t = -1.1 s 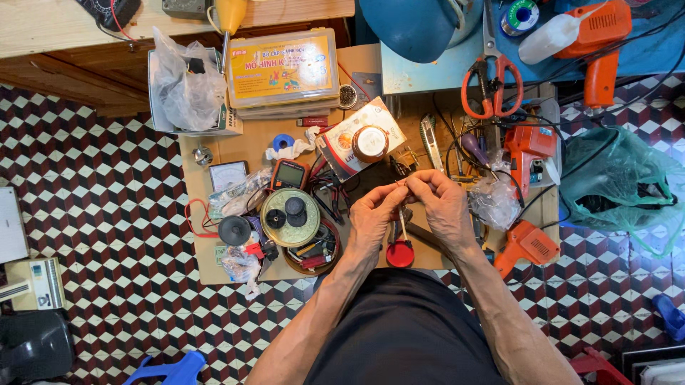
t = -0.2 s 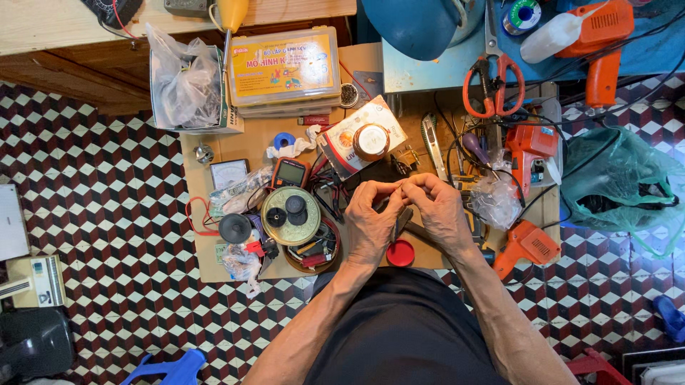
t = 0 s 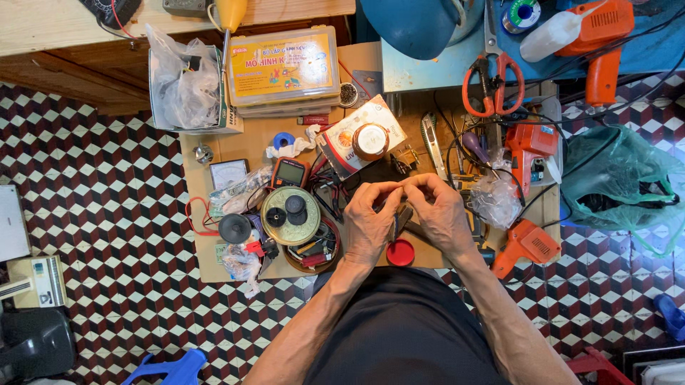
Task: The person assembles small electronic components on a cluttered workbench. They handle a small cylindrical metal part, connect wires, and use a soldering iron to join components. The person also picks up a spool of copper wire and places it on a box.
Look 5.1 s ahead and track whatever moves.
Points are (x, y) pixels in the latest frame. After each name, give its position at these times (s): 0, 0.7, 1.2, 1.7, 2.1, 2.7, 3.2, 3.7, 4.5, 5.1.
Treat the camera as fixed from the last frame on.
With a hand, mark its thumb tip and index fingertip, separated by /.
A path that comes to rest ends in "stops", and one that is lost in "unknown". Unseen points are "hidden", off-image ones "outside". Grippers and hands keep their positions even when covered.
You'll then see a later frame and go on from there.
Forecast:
left hand: (399, 189)/(396, 185) (398, 199)/(396, 195) (397, 200)/(397, 195) (394, 192)/(401, 194) (398, 193)/(400, 195) (393, 192)/(389, 192) (400, 194)/(395, 192) (395, 193)/(393, 188) (403, 207)/(402, 202) (404, 198)/(404, 193)
right hand: (409, 187)/(408, 186) (408, 201)/(407, 188) (416, 187)/(412, 194) (412, 192)/(406, 188) (412, 192)/(407, 191) (415, 183)/(409, 185) (408, 187)/(402, 190) (419, 180)/(415, 181) (416, 193)/(414, 202) (420, 190)/(414, 195)

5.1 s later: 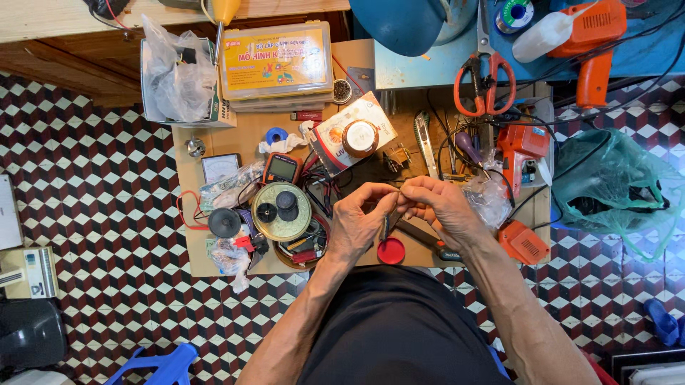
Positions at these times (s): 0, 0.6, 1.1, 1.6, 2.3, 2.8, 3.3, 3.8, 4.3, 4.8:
small cylindrical metal part with thin wire: (384, 225) (384, 224) (384, 222) (384, 220) (389, 223) hidden hidden hidden (399, 248) (395, 216)
left hand: (392, 196)/(392, 191) (390, 190)/(392, 189) (392, 190)/(393, 190) (390, 191)/(391, 184) (383, 193)/(388, 196) (400, 207)/(405, 208) (405, 221)/(406, 216) (408, 223)/(407, 220) (415, 225)/(422, 217) (383, 190)/(389, 188)
right hand: (409, 189)/(403, 193) (406, 185)/(399, 189) (405, 185)/(400, 189) (403, 184)/(397, 187) (397, 196)/(400, 194) (437, 222)/(439, 221) (442, 249)/(445, 248) (426, 250)/(436, 249) (431, 219)/(429, 220) (399, 233)/(394, 232)

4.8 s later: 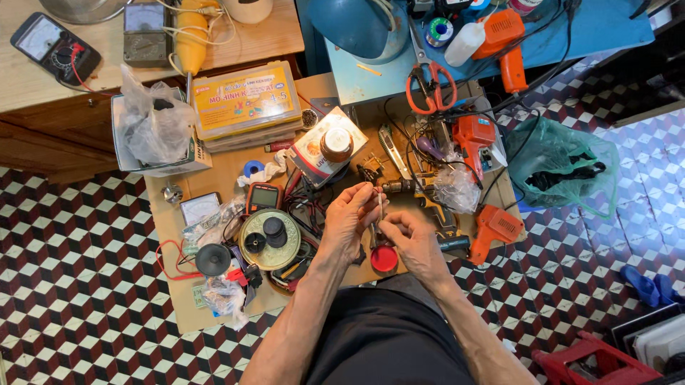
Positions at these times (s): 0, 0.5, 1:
small cylindrical metal part with thin wire: (380, 207) (383, 210) (385, 193)
right hand: (388, 220)/(382, 223) (397, 221)/(390, 226) (401, 205)/(403, 199)

